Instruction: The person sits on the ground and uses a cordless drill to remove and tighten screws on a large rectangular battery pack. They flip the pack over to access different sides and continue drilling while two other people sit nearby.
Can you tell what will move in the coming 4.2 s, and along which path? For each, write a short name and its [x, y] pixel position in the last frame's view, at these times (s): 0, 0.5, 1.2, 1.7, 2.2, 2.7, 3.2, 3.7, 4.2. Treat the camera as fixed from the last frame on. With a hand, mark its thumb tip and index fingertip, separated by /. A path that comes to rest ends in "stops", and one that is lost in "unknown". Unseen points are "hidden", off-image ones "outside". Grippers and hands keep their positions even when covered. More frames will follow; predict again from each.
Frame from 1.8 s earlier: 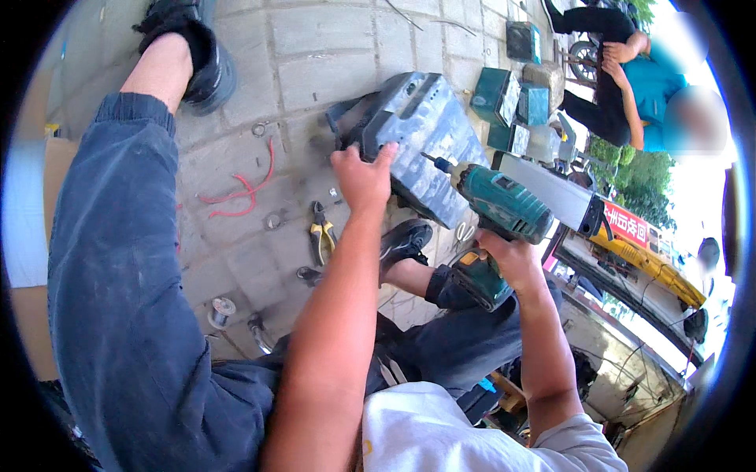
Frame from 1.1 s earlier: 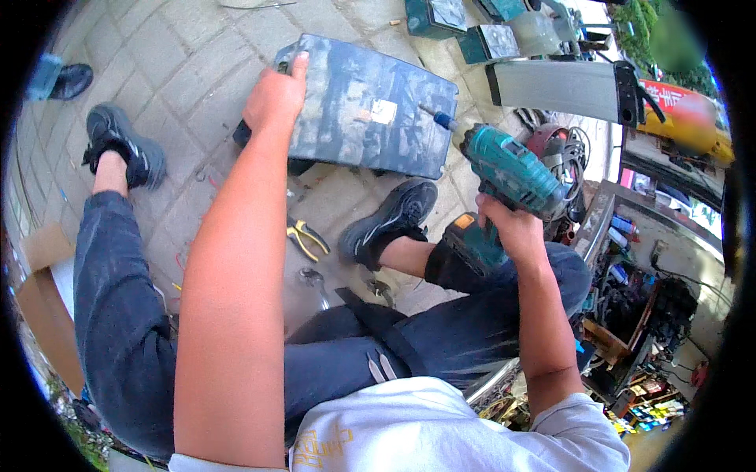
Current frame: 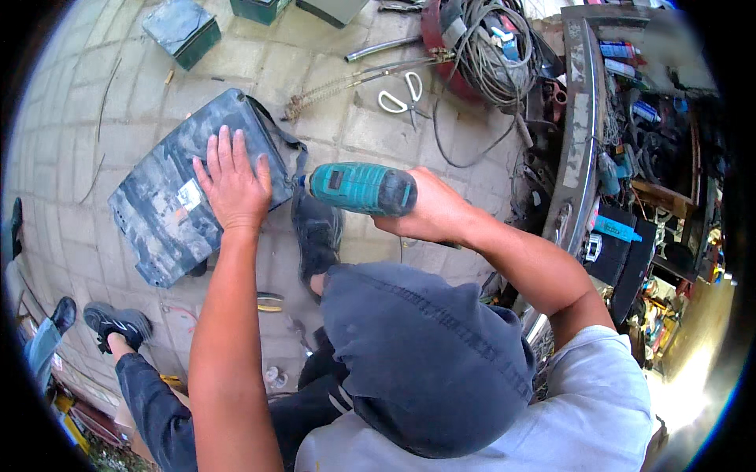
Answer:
teal cordless drill: [360, 190] [353, 195] [326, 191] [330, 188] [297, 90] [284, 93] [271, 83] [264, 58] [103, 187]
left hand: [259, 159]/[237, 132] [264, 159]/[242, 133] [265, 158]/[242, 132] [265, 160]/[241, 135] [269, 170]/[245, 143] [270, 170]/[245, 141] [271, 167]/[246, 140] [262, 164]/[237, 139] [185, 210]/[149, 205]
right hand: [385, 221]/[385, 204] [372, 218]/[375, 203] [355, 211]/[363, 195] [359, 203]/[357, 182] [317, 116]/[329, 108] [311, 113]/[317, 102] [302, 102]/[312, 94] [286, 92]/[286, 68] [126, 200]/[127, 178]

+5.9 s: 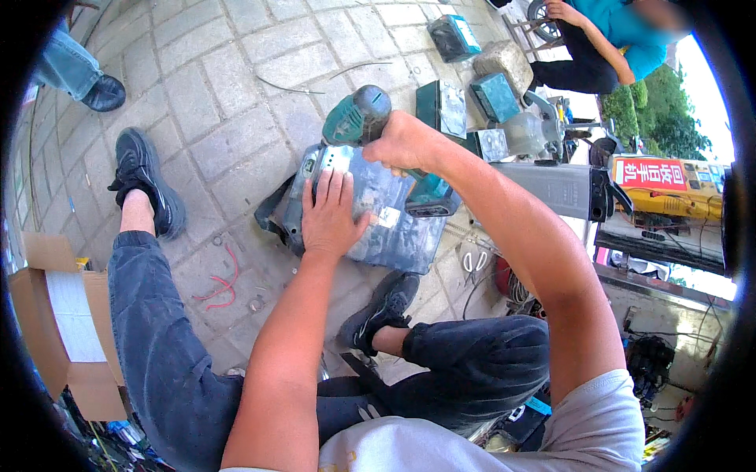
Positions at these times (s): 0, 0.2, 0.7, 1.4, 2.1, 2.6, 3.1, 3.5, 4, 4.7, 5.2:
teal cordless drill: [361, 118] [362, 118] [493, 229] [442, 288] stops
large dusty rectangular battery pack: [366, 210] [367, 210] [366, 208] [366, 208] [371, 215] [363, 213] [368, 219] [360, 210] [360, 210] [347, 217] [370, 220]
black webbing strap loop: [267, 212] [267, 212] [267, 212] [277, 222] [272, 216] [264, 189] [315, 157] [347, 214] [470, 236] [503, 241] [503, 241]
black webbing strap loop: hidden hidden hidden hidden hidden hidden hidden hidden [439, 236] [429, 210] [445, 212]
left hand: [367, 212]/[348, 176] [367, 212]/[348, 176] [266, 194]/[251, 186] [307, 237]/[294, 240] [295, 231]/[296, 230] [282, 179]/[285, 174] [314, 182]/[303, 158] [327, 272]/[322, 263] [384, 153]/[373, 134] [413, 179]/[401, 179] [430, 187]/[424, 186]
right hand: [370, 155]/[388, 160] [369, 156]/[388, 161] [486, 246]/[492, 229] [455, 275]/[465, 259] [294, 198]/[311, 193] [308, 151]/[309, 144] [342, 160]/[328, 146] [375, 180]/[369, 144] [421, 243]/[426, 240] [408, 235]/[404, 236] [421, 224]/[418, 226]

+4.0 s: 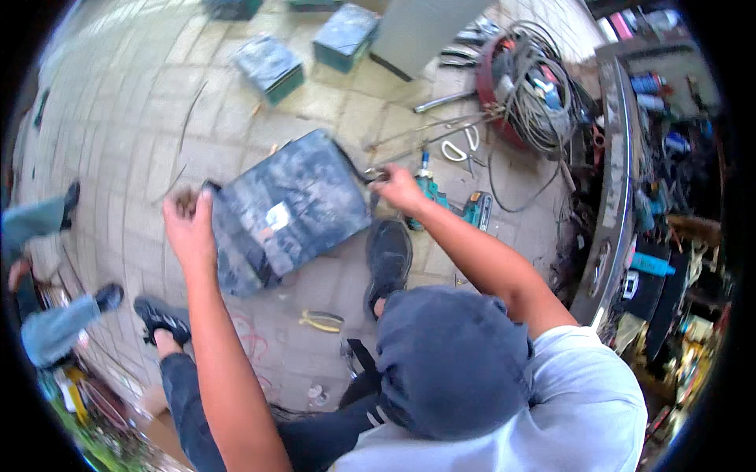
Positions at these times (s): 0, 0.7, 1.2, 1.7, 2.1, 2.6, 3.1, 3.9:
black webbing strap loop: [240, 240] [324, 176] stops
black webbing strap loop: [359, 175] [323, 165] [326, 160] [327, 139] [317, 150] [318, 152] [353, 199] [295, 216]
left hand: [199, 199]/[185, 194] [304, 141]/[298, 150] [313, 137]/[317, 137] [313, 143]/[318, 132] [301, 150]/[315, 137] [289, 155]/[311, 144] [335, 194]/[349, 179] [242, 288]/[235, 261]
right hand: [365, 186]/[376, 174] [343, 192]/[348, 191] [337, 176]/[337, 181] [323, 143]/[325, 139] [321, 165]/[326, 156] [320, 184]/[321, 165] [348, 220]/[353, 209] [310, 262]/[306, 219]

